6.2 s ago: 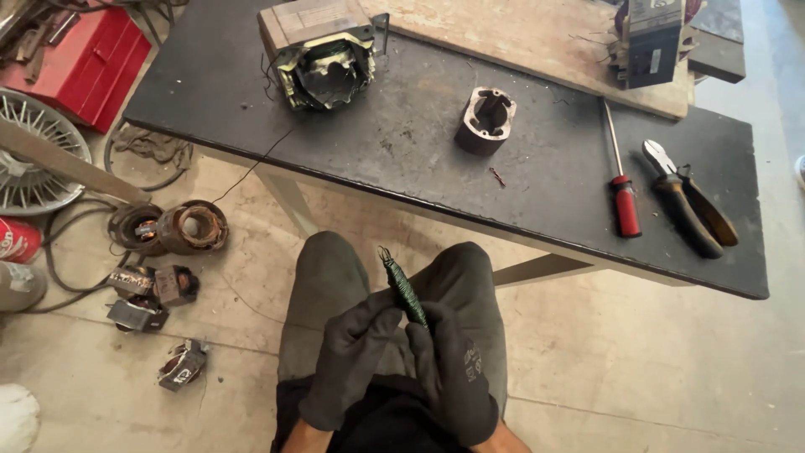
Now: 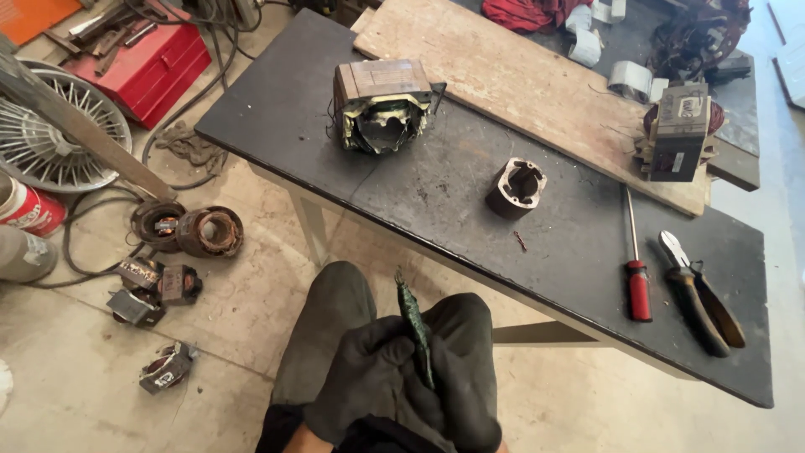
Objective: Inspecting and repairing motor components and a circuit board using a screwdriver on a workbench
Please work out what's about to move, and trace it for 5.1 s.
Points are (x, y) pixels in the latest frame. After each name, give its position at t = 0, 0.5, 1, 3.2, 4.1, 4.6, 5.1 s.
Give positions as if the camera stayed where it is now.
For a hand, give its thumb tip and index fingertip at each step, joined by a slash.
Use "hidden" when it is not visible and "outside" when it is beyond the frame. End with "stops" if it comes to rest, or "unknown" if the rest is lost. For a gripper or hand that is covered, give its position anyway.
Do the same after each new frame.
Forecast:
right hand: (427, 354)/(433, 376) (425, 377)/(438, 388) (418, 353)/(421, 378) (430, 338)/(449, 357) (426, 363)/(414, 357) (431, 340)/(416, 376) (434, 354)/(436, 359)

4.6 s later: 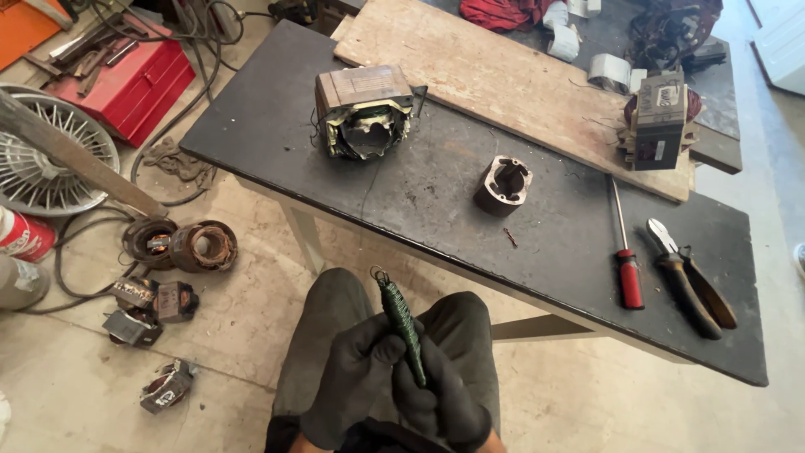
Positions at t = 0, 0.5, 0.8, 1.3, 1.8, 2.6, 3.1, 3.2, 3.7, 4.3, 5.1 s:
green wound wire bundle: (400, 322) (412, 326) (407, 311) (403, 301) (404, 295) (416, 268) (430, 250) (434, 249) stops
left hand: (405, 341)/(417, 326) (408, 341)/(420, 338) (406, 329)/(418, 322) (404, 324)/(422, 318) (406, 317)/(423, 308) (426, 287)/(440, 286) (426, 275)/(430, 261) (424, 279)/(431, 266) (434, 295)/(439, 296) (433, 286)/(434, 280) (419, 277)/(432, 268)
right hand: (427, 338)/(414, 375) (431, 352)/(434, 357) (421, 336)/(419, 362) (401, 343)/(427, 367) (409, 321)/(423, 357) (433, 300)/(441, 337) (438, 296)/(439, 273) (442, 298)/(444, 273) (452, 303)/(444, 284) (462, 310)/(439, 297) (463, 297)/(433, 327)

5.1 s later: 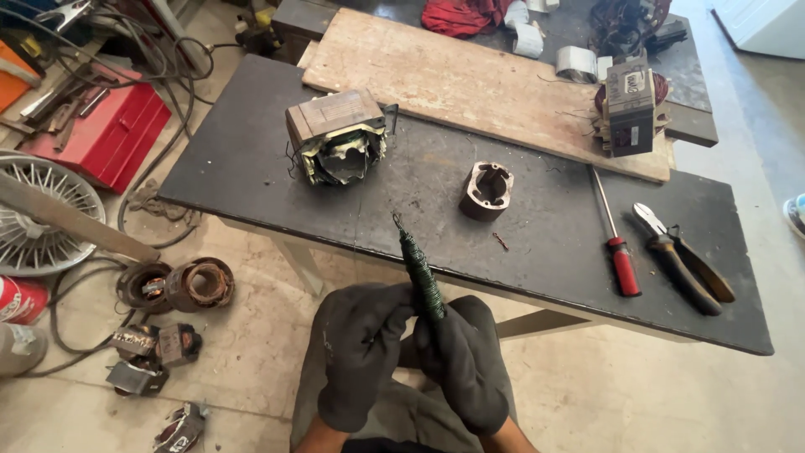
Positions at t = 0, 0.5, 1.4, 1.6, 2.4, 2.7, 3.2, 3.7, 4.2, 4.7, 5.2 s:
green wound wire bundle: (421, 273) (426, 279) (420, 271) (421, 270) (404, 273) (414, 262) (410, 252) (391, 245) (391, 238) (402, 234) (403, 232)
left hand: (406, 302)/(418, 290) (413, 302)/(419, 285) (413, 307)/(414, 302) (417, 307)/(416, 306) (410, 295)/(410, 277) (412, 289)/(415, 280) (398, 273)/(408, 279) (388, 275)/(394, 254) (388, 259)/(397, 236) (378, 259)/(399, 244) (372, 255)/(402, 232)
right hand: (450, 319)/(426, 350) (439, 318)/(454, 371) (441, 314)/(426, 310) (449, 319)/(428, 316) (427, 314)/(427, 323) (423, 318)/(414, 324) (430, 292)/(430, 331) (411, 304)/(420, 292) (418, 268)/(396, 293) (421, 282)/(408, 276) (423, 262)/(398, 277)

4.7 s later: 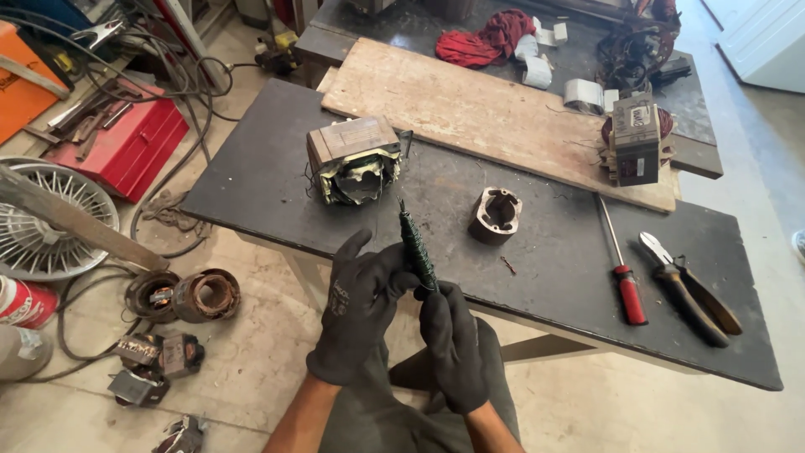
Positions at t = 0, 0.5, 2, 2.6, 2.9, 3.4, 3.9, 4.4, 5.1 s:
green wound wire bundle: (418, 254) (418, 252) (438, 267) (429, 393) outside (555, 321) (427, 219) (388, 180) (439, 407)
left hand: (394, 278)/(415, 265) (388, 274)/(419, 253) (304, 373)/(332, 360) (338, 381)/(339, 345) (427, 318)/(407, 271) (440, 334)/(438, 315) (440, 378)/(437, 356) (388, 364)/(375, 332) (343, 326)/(331, 290)
right hand: (435, 302)/(422, 296) (437, 282)/(412, 296) (406, 246)/(419, 256) (403, 408)/(394, 391) outside (507, 321)/(503, 312) (402, 225)/(404, 216) (373, 193)/(376, 202) (401, 431)/(404, 414)

